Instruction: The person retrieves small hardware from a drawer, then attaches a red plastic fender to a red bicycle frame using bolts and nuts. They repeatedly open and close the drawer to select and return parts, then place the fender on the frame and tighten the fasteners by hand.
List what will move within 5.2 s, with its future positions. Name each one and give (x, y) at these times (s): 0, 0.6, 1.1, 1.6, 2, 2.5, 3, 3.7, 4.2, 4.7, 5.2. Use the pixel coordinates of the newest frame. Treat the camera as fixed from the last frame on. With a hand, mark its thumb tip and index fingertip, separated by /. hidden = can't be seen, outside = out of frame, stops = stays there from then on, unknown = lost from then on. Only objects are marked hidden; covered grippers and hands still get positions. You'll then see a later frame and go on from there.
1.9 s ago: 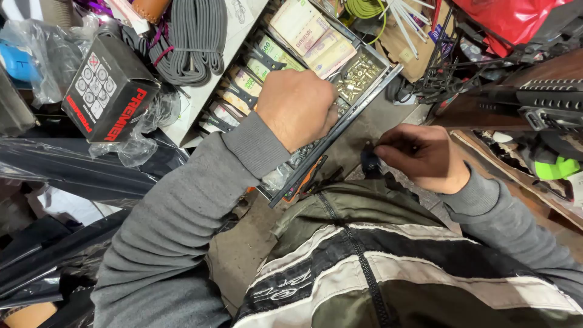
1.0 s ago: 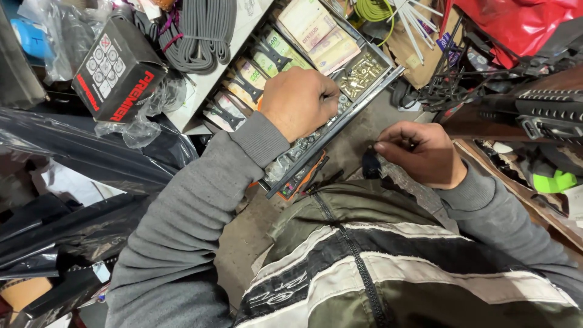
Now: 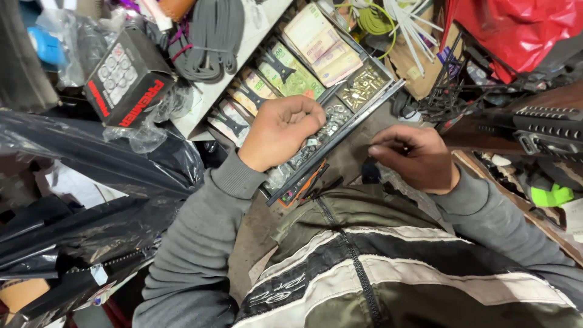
black cash drawer with banknotes and hardware: (299, 97) (299, 97) (299, 97) (299, 97) (288, 104) (267, 6) hidden hidden hidden hidden hidden
small metal bolt: (322, 120) (298, 179) (251, 271) (246, 307) hidden hidden hidden outside outside outside outside
small metal nut: (371, 148) (319, 176) (260, 264) (269, 259) hidden hidden hidden hidden hidden hidden hidden
left hand: (318, 120)/(322, 122) (294, 186)/(298, 182) (242, 282)/(248, 277) (245, 316)/(248, 306) outside outside/(139, 310) outside outside outside outside outside
right hand: (375, 155)/(375, 148) (330, 182)/(325, 169) (263, 273)/(261, 259) (272, 262)/(272, 254) (303, 185)/(297, 178) (225, 90)/(224, 86) (258, 212)/(258, 213) outside outside outside outside

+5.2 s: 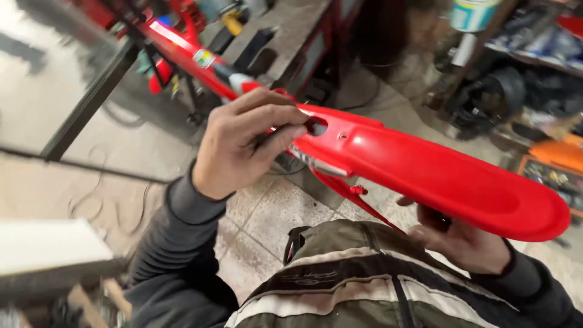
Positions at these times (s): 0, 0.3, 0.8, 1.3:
red plastic fender: (428, 173) (414, 168) (407, 156) (424, 159)
small metal bolt: (307, 124) (298, 89) (307, 83) (345, 110)
left hand: (298, 131)/(299, 116) (290, 87)/(301, 78) (298, 85)/(312, 77) (336, 108)/(350, 106)
right hand: (410, 231)/(406, 205) (358, 206)/(373, 174) (368, 165)/(388, 152) (385, 176)/(398, 171)

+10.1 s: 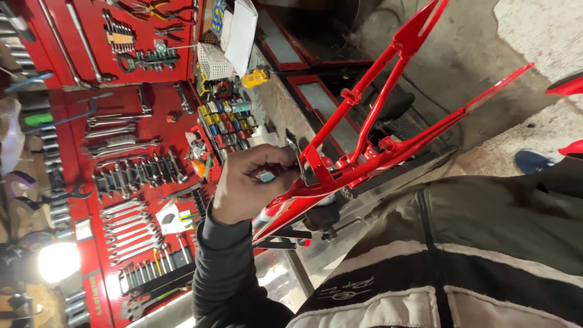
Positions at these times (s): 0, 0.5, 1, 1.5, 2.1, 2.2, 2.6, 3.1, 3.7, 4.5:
red plastic fender: hidden outside (470, 112) (245, 129) (244, 117) (249, 110) (266, 85) (272, 84) (298, 66) (308, 39)
black metal bracket strip: (296, 157) (297, 133) (294, 137) stops
small metal bolt: hidden hidden hidden hidden (255, 167) (260, 163) (270, 158) (282, 151) hidden hidden
left hand: (295, 176)/(291, 166) (294, 168)/(288, 155) (239, 194)/(239, 183) (215, 208)/(210, 195) (258, 175)/(253, 164) (264, 172)/(257, 158) (276, 171)/(270, 158) (280, 158)/(277, 143) (291, 150)/(296, 124) (291, 149)/(289, 124)

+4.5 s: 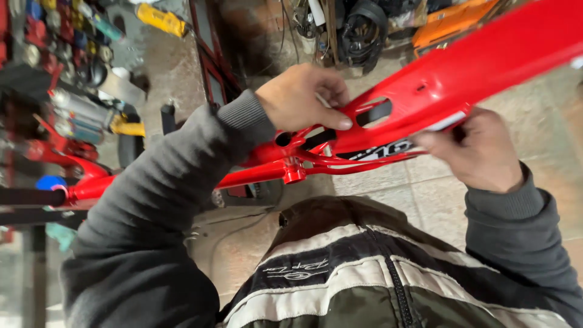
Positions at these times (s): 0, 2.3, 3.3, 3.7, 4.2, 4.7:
red plastic fender: (465, 77) (357, 108) (448, 84) (403, 107) (438, 73) (438, 73)
left hand: (344, 125)/(340, 106) (348, 136)/(344, 118) (234, 170)/(239, 160) (257, 243)/(266, 234) (319, 228)/(331, 226) outside

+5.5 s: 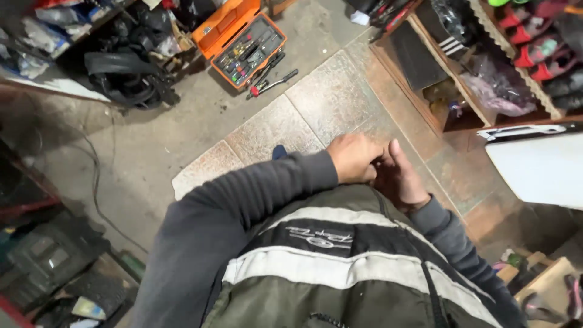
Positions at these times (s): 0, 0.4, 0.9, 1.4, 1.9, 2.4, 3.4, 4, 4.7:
left hand: (374, 171)/(386, 160) (353, 39)/(353, 37) outside outside outside outside outside outside outside
right hand: (396, 143)/(359, 154) (371, 12)/(354, 31) outside outside outside outside outside outside outside

